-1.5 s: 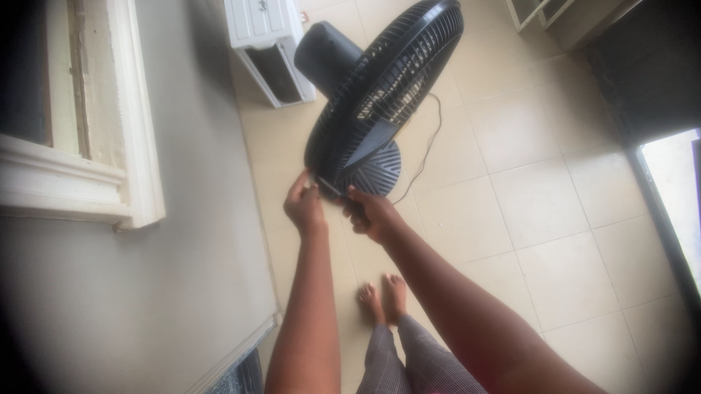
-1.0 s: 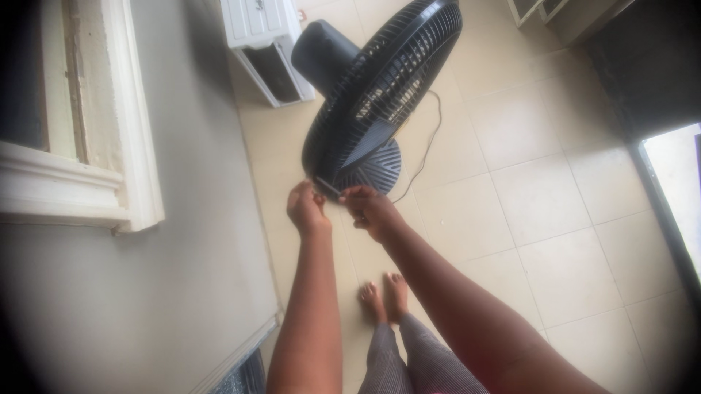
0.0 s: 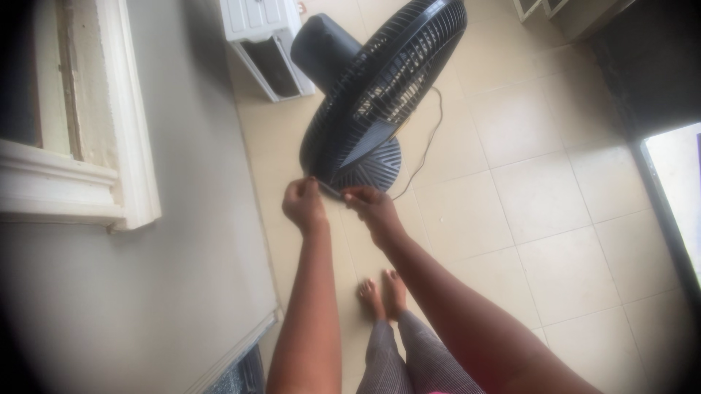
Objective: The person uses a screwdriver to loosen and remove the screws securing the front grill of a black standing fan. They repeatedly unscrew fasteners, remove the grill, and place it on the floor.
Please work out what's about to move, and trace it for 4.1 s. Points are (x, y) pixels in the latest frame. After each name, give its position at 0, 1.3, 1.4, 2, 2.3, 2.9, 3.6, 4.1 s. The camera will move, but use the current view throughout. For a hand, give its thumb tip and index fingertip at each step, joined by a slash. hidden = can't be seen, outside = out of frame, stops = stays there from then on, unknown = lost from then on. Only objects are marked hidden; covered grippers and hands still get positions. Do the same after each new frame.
black-handled screwdriver: (338, 194) (479, 149) (485, 138) (484, 91) (488, 86) (520, 74) (528, 76) (529, 72)
left hand: (311, 180)/(312, 179) (420, 148)/(430, 148) (429, 139)/(437, 136) (432, 114)/(437, 111) (435, 108)/(443, 105) (451, 93)/(462, 94) (452, 98)/(459, 102) (447, 81)/(455, 90)
right hand: (346, 197)/(345, 194) (487, 151)/(479, 145) (494, 141)/(484, 137) (490, 97)/(484, 91) (495, 89)/(486, 88) (514, 78)/(515, 81) (522, 79)/(522, 84) (523, 76)/(524, 80)

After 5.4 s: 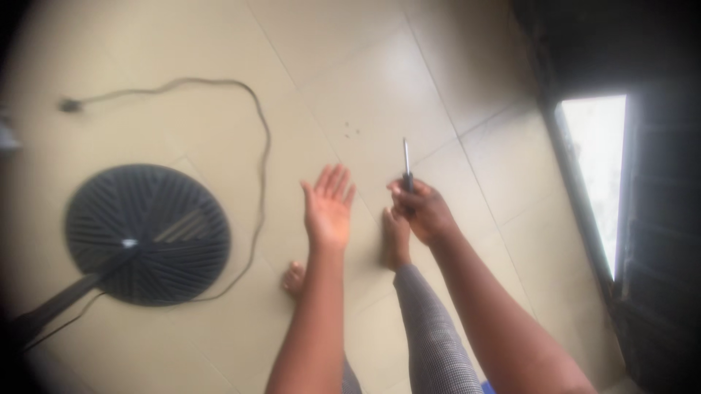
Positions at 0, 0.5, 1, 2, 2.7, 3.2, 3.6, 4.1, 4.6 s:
black standing fan: (131, 246) (131, 246) (131, 246) (131, 246) (68, 344) outside outside outside outside
black-handled screwdriver: (407, 178) (391, 264) outside (168, 312) (211, 136) (199, 190) (177, 185) (193, 211) (225, 184)
left hand: (301, 184)/(330, 166) (239, 302)/(295, 257) outside outside outside outside outside outside outside
right hand: (396, 190)/(391, 188) (404, 257)/(368, 268) outside (131, 341)/(144, 280) (208, 186)/(186, 167) (163, 211)/(171, 176) (145, 205)/(157, 185) (148, 237)/(169, 198) (194, 205)/(206, 179)

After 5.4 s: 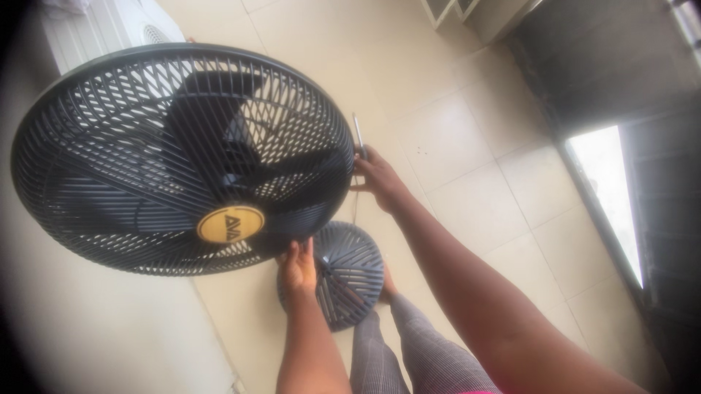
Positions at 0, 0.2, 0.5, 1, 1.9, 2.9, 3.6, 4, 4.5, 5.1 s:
black standing fan: (192, 166) (189, 164) (186, 157) (182, 149) (179, 156) (180, 162) (180, 158) stops
black-handled screwdriver: (361, 147) (360, 147) (360, 148) (366, 187) (360, 178) (355, 189) (357, 189) (356, 191) (362, 193) (361, 185)
right hand: (352, 156)/(348, 150) (351, 156)/(347, 151) (355, 156)/(351, 148) (373, 196)/(367, 191) (361, 185)/(364, 180) (358, 184)/(345, 191) (359, 180)/(343, 192) (357, 181)/(347, 191) (355, 184)/(359, 190) (365, 186)/(354, 179)

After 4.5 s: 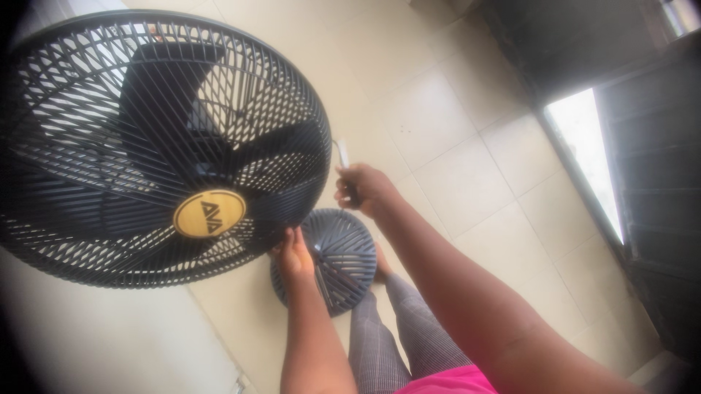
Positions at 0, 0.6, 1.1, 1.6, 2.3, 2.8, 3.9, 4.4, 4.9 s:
black standing fan: (169, 158) (168, 157) (167, 158) (167, 158) (164, 159) (168, 161) (162, 173) stops
black-handled screwdriver: (348, 177) (346, 169) (343, 172) (342, 171) (338, 171) (337, 171) (336, 165) (335, 173) (339, 173)
right hand: (341, 169)/(345, 175) (349, 170)/(340, 164) (346, 174)/(337, 167) (344, 171)/(335, 166) (336, 165)/(330, 173) (334, 165)/(335, 173) (337, 160)/(333, 162) (339, 167)/(323, 173) (337, 165)/(332, 176)

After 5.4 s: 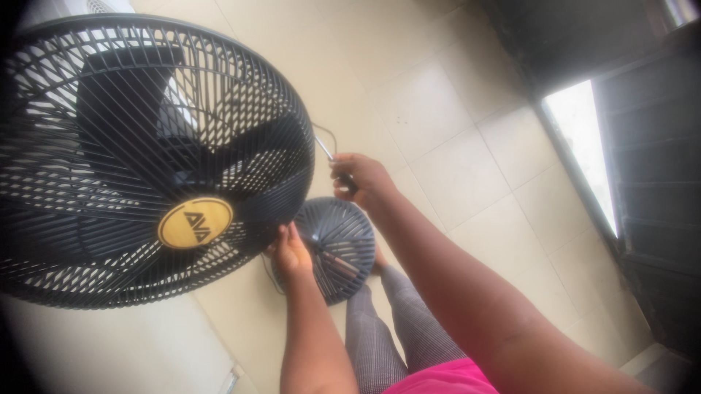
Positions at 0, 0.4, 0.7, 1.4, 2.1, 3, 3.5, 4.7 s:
black standing fan: (157, 164) (156, 164) (158, 162) (160, 162) (162, 163) (168, 160) stops
black-handled screwdriver: (336, 165) (333, 169) (334, 167) (344, 166) (344, 144) (332, 141) (343, 132) (326, 143)
right hand: (335, 164)/(332, 162) (328, 162)/(328, 168) (329, 160)/(325, 165) (334, 160)/(339, 152) (325, 139)/(328, 144) (326, 141)/(332, 143) (327, 134)/(329, 143) (331, 140)/(334, 140)

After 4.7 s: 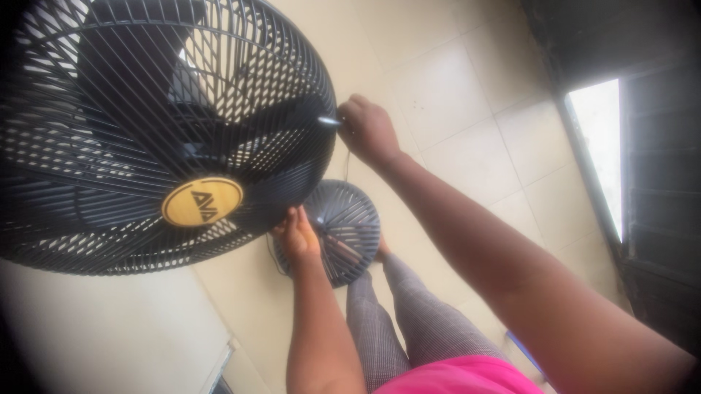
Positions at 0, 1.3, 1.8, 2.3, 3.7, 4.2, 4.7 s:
black standing fan: (168, 134) (177, 131) (174, 135) (176, 137) (177, 125) (182, 124) (181, 149)
black-handled screwdriver: (335, 123) (348, 140) (372, 155) (384, 166) (380, 174) (399, 165) (397, 146)
left hand: (294, 209)/(267, 203) (296, 209)/(271, 202) (297, 205)/(270, 201) (295, 205)/(272, 204) (303, 200)/(283, 191) (297, 197)/(283, 190) (302, 208)/(284, 202)
right hand: (341, 119)/(344, 119) (346, 133)/(359, 132) (353, 147)/(357, 148) (365, 156)/(368, 153) (366, 165)/(368, 163) (387, 155)/(387, 152) (381, 137)/(384, 137)

